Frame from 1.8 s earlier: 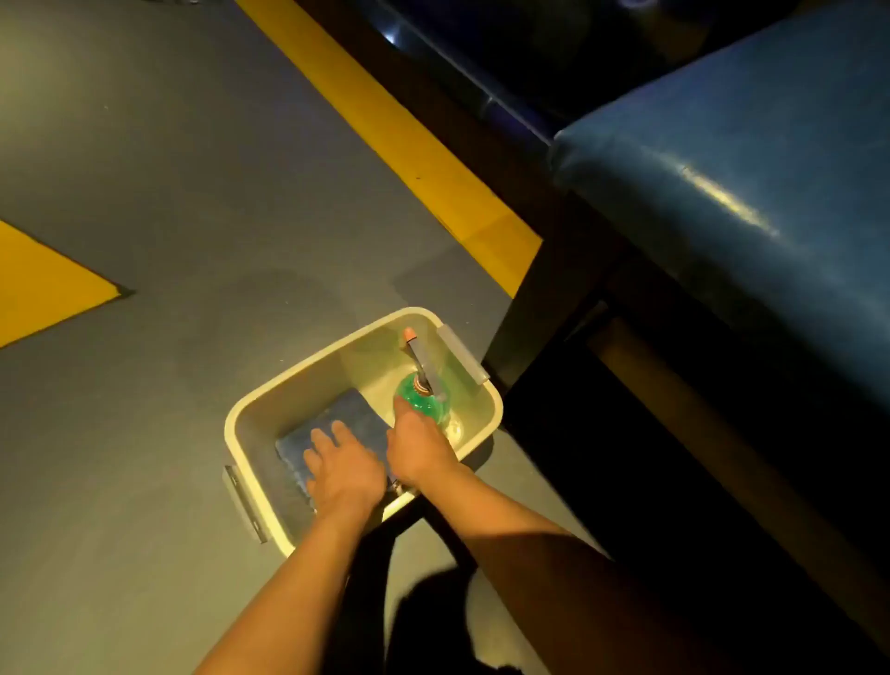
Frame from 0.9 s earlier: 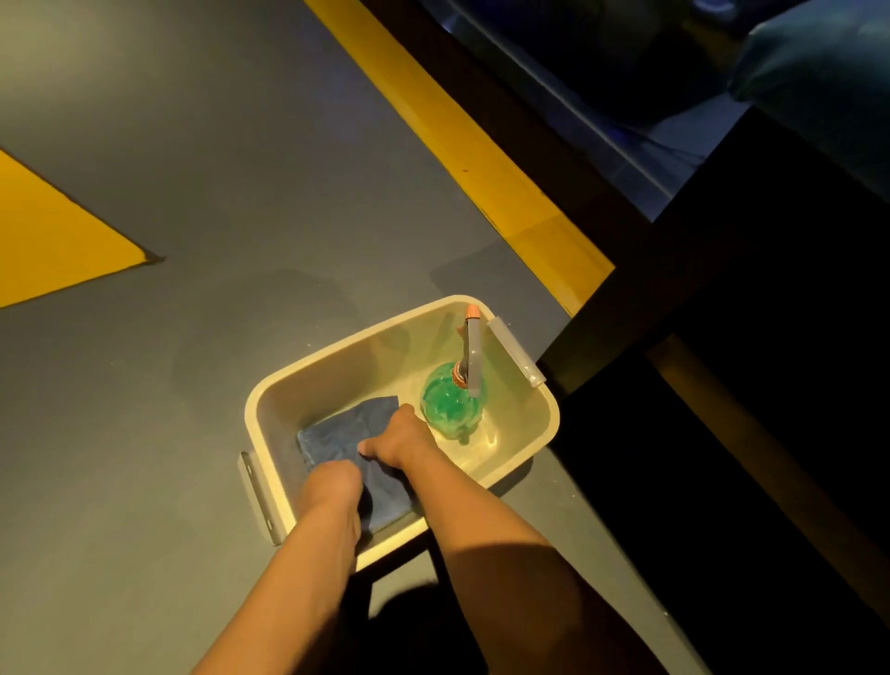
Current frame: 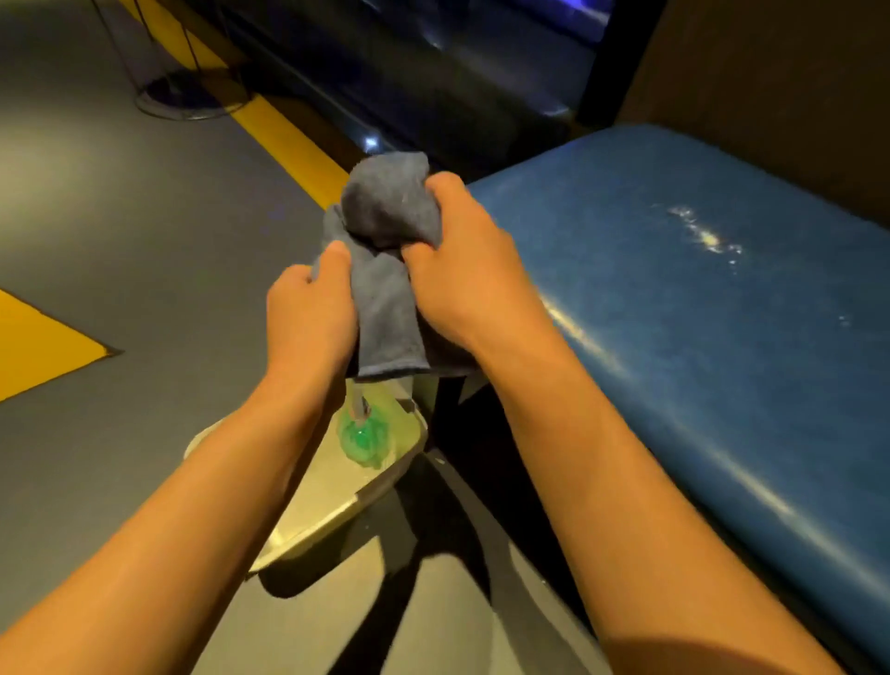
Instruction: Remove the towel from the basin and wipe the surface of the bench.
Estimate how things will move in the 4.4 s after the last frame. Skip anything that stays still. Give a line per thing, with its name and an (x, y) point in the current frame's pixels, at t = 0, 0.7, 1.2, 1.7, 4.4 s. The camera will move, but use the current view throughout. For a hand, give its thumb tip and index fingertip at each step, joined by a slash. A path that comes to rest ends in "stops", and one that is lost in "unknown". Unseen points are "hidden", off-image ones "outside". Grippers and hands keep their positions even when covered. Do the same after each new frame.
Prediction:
gray-blue towel: (387, 264) (533, 210) (575, 213) (537, 197) (615, 260)
left hand: (347, 235)/(345, 276) (551, 208)/(495, 224) (502, 269)/(534, 304) (526, 289)/(468, 250) (574, 343)/(511, 296)
right hand: (411, 234)/(406, 193) (559, 182)/(574, 79) (468, 211)/(474, 172) (451, 207)/(440, 173) (557, 280)/(519, 228)

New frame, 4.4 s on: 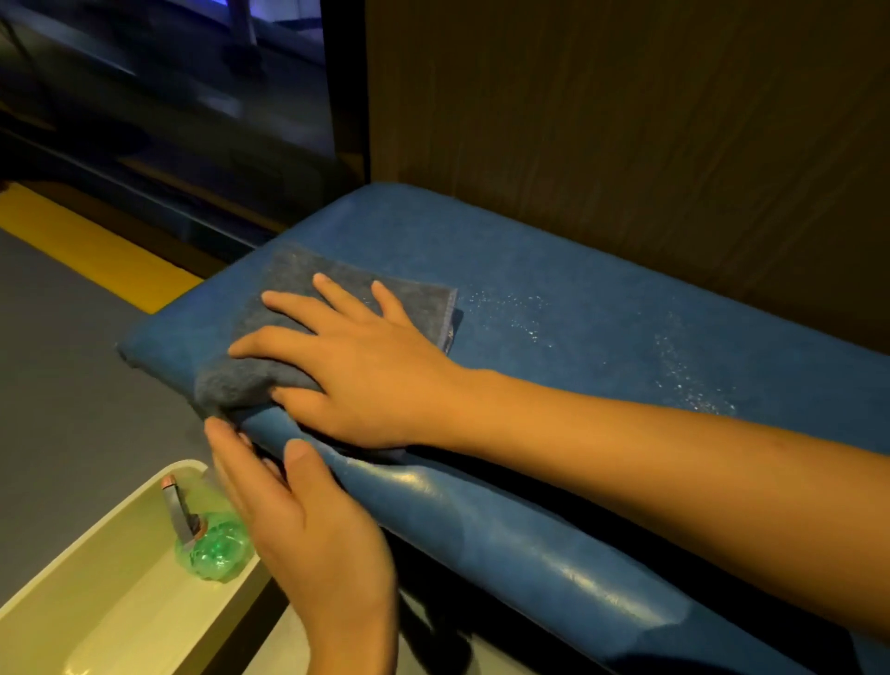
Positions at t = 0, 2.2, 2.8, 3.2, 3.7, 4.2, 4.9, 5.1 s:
gray-blue towel: (331, 341) (457, 398) (586, 277) (657, 305) (623, 373) (691, 416) (771, 334) (810, 369)
left hand: (294, 440)/(239, 403) (378, 448)/(261, 382) (565, 447)/(472, 402) (551, 435)/(469, 398) (508, 439)/(472, 388) (507, 438)/(473, 392) (510, 440)/(473, 388) (506, 433)/(468, 390)
right hand: (273, 379)/(229, 334) (395, 436)/(349, 383) (532, 279)/(516, 245) (601, 298)/(583, 267) (553, 380)/(530, 330) (672, 457)/(582, 385) (718, 320)/(688, 286) (751, 364)/(718, 318)

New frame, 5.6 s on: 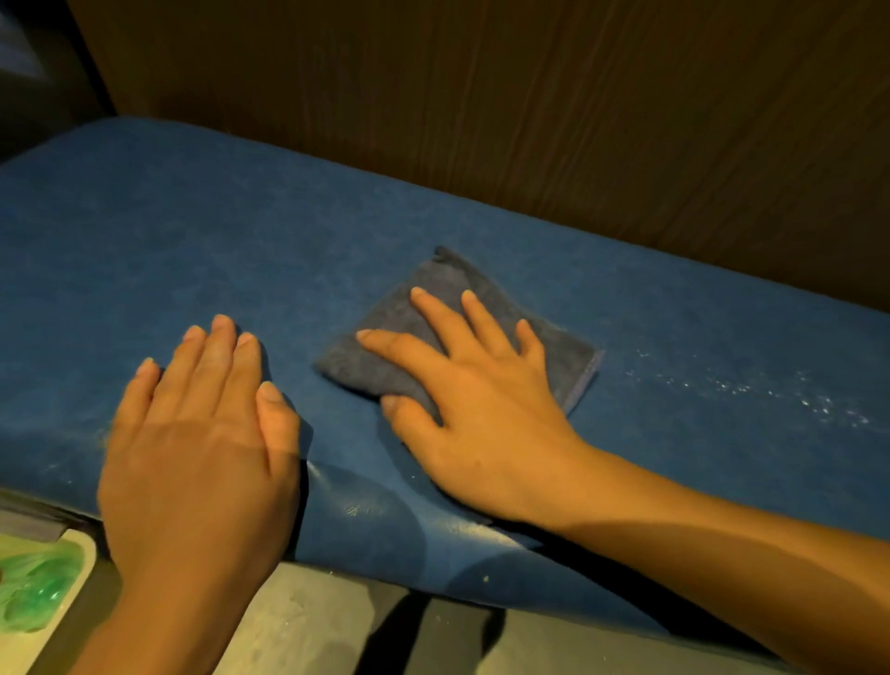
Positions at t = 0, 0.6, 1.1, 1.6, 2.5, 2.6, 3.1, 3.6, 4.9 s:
gray-blue towel: (459, 355) (444, 425) (501, 402) (564, 333) (715, 329) (705, 336) (657, 356) (731, 420) (775, 294)
left hand: (260, 378)/(237, 340) (242, 371)/(229, 328) (278, 362)/(257, 381) (492, 398)/(433, 348) (578, 372)/(565, 295) (576, 371)/(560, 297) (569, 393)/(540, 321) (629, 357)/(614, 330) (711, 421)/(650, 402)
right hand: (380, 386)/(352, 315) (336, 529)/(339, 435) (443, 460)/(417, 394) (503, 340)/(477, 291) (651, 317)/(641, 275) (638, 319)/(628, 278) (581, 358)/(565, 302) (675, 481)/(623, 409) (733, 288)/(708, 257)

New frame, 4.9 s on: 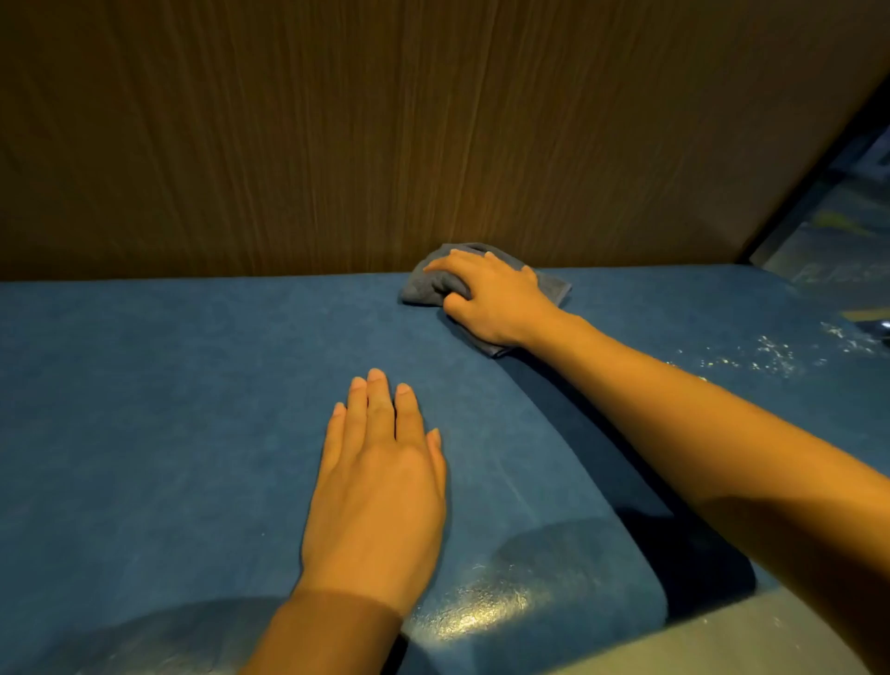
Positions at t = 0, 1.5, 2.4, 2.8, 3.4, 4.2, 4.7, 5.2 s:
gray-blue towel: (484, 290) (671, 472) (647, 358) (649, 361) (648, 355) (642, 358) (674, 305) (713, 343)
left hand: (426, 447)/(393, 437) (528, 396)/(516, 318) (589, 424)/(525, 429) (579, 444)/(526, 408) (587, 415)/(524, 394) (591, 408)/(515, 406) (596, 413)/(519, 402) (599, 411)/(518, 405)
right hand: (445, 295)/(423, 270) (615, 491)/(580, 457) (593, 352)/(578, 325) (597, 350)/(583, 325) (589, 348)/(577, 329) (579, 346)/(574, 311) (627, 290)/(620, 278) (655, 318)/(655, 313)

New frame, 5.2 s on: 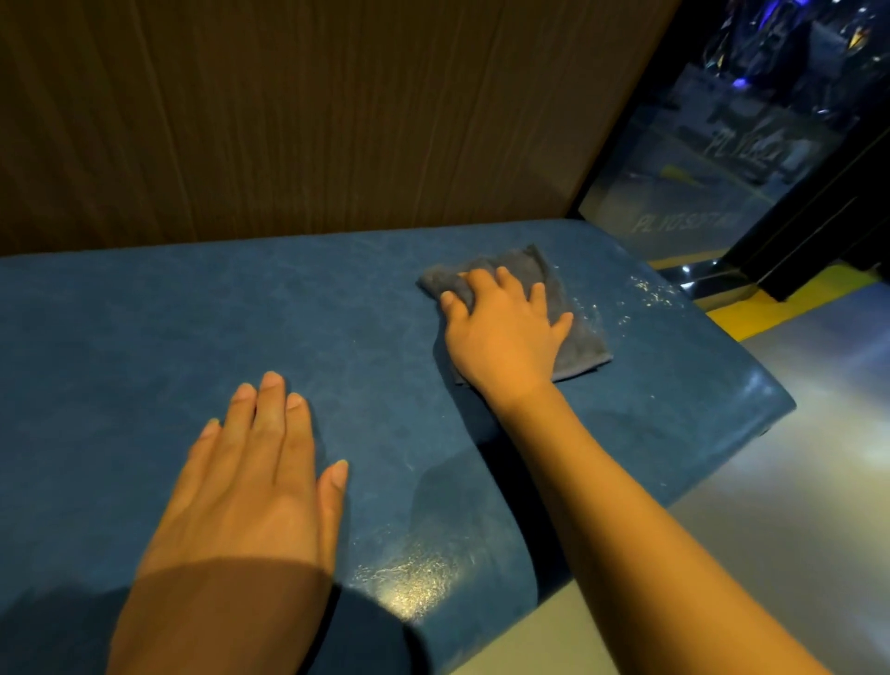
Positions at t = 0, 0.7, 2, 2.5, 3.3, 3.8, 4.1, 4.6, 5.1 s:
gray-blue towel: (515, 313) (609, 406) (556, 273) (626, 258) (669, 319) (589, 340) (682, 344) (753, 359) (704, 410)
left hand: (338, 432)/(273, 423) (351, 454)/(290, 425) (493, 389)/(438, 364) (501, 378)/(441, 353) (502, 378)/(437, 358) (482, 397)/(449, 353) (496, 391)/(468, 316) (504, 395)/(476, 313) (504, 393)/(466, 325)
right hand: (451, 290)/(459, 283) (564, 426)/(531, 379) (514, 255)/(514, 241) (588, 241)/(584, 233) (621, 290)/(624, 289) (542, 350)/(527, 334) (649, 343)/(640, 324) (740, 346)/(736, 336) (671, 420)/(659, 390)

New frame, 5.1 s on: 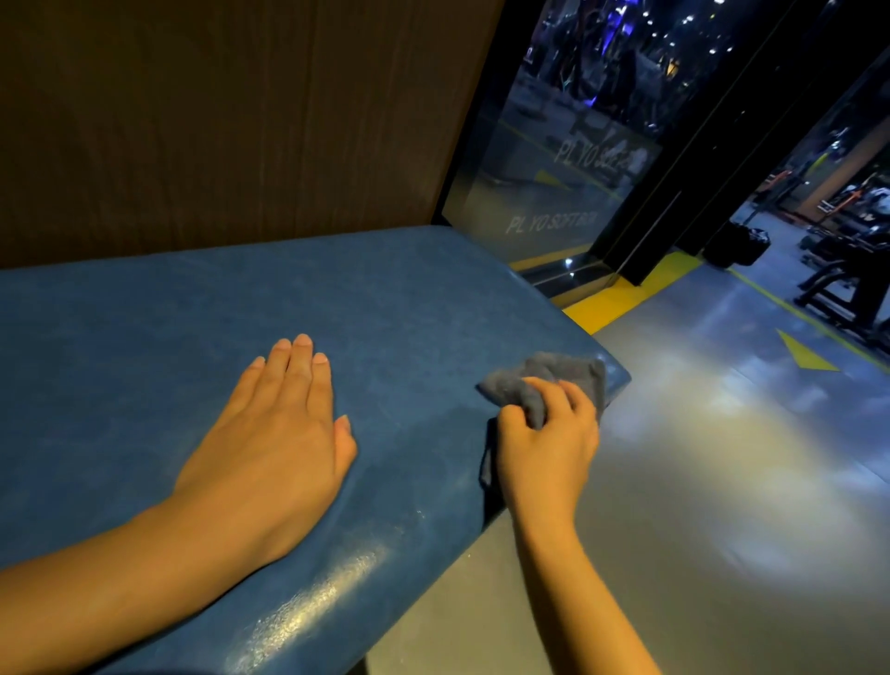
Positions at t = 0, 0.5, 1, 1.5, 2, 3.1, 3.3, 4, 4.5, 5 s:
gray-blue towel: (545, 397) (535, 378) (570, 321) (463, 251) (428, 305) (168, 316) (110, 376) (503, 377) (271, 441) (1, 523)
left hand: (344, 412)/(313, 343) (338, 429)/(321, 329) (334, 391)/(289, 391) (328, 403)/(298, 385) (333, 425)/(298, 385) outside outside outside outside outside
right hand: (516, 412)/(511, 384) (496, 357)/(500, 331) (549, 302)/(560, 302) (433, 230)/(436, 228) (385, 311)/(373, 290) (45, 321)/(71, 290) outside (455, 370)/(467, 344) (160, 444)/(203, 388) outside

